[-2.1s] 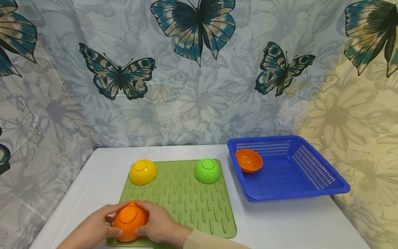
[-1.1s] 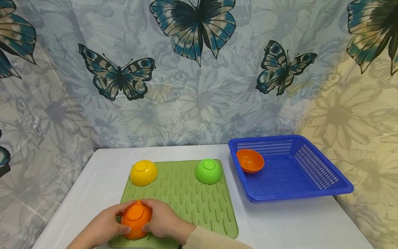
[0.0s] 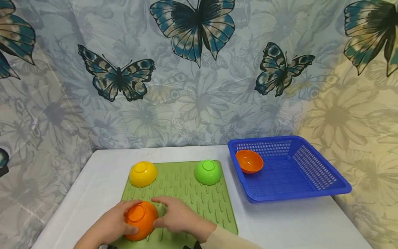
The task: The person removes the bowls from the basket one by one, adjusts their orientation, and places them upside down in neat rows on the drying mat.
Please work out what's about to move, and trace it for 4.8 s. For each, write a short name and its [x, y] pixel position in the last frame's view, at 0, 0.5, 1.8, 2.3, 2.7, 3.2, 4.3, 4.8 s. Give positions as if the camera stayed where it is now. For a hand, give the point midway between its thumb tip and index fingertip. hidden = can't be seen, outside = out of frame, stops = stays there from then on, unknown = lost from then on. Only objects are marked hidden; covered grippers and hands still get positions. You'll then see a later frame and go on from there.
orange plastic bowl: [249, 162] [249, 162] [250, 163] [250, 161] [259, 160] [263, 162] [248, 181] [229, 195]
left hand: [146, 218] [146, 217] [145, 218] [146, 217] [146, 217] [146, 217] [156, 207] [202, 194]
right hand: [156, 214] [219, 176] [262, 157] [266, 161] [274, 161] [277, 160] [265, 179] [246, 193]

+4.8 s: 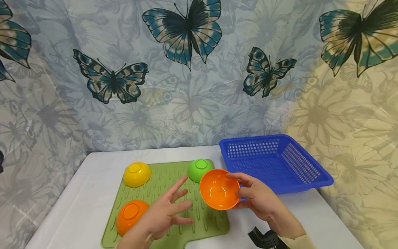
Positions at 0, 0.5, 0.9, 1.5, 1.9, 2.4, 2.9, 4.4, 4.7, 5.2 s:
orange plastic bowl: [220, 190] [213, 198] [211, 199] [207, 195] [208, 202] [211, 209] [211, 211] [208, 202] stops
left hand: [193, 188] [202, 192] [202, 193] [204, 203] [204, 215] [208, 222] [210, 226] [211, 198] stops
right hand: [235, 186] [227, 194] [226, 196] [234, 181] [231, 186] [225, 194] [225, 197] [216, 199] stops

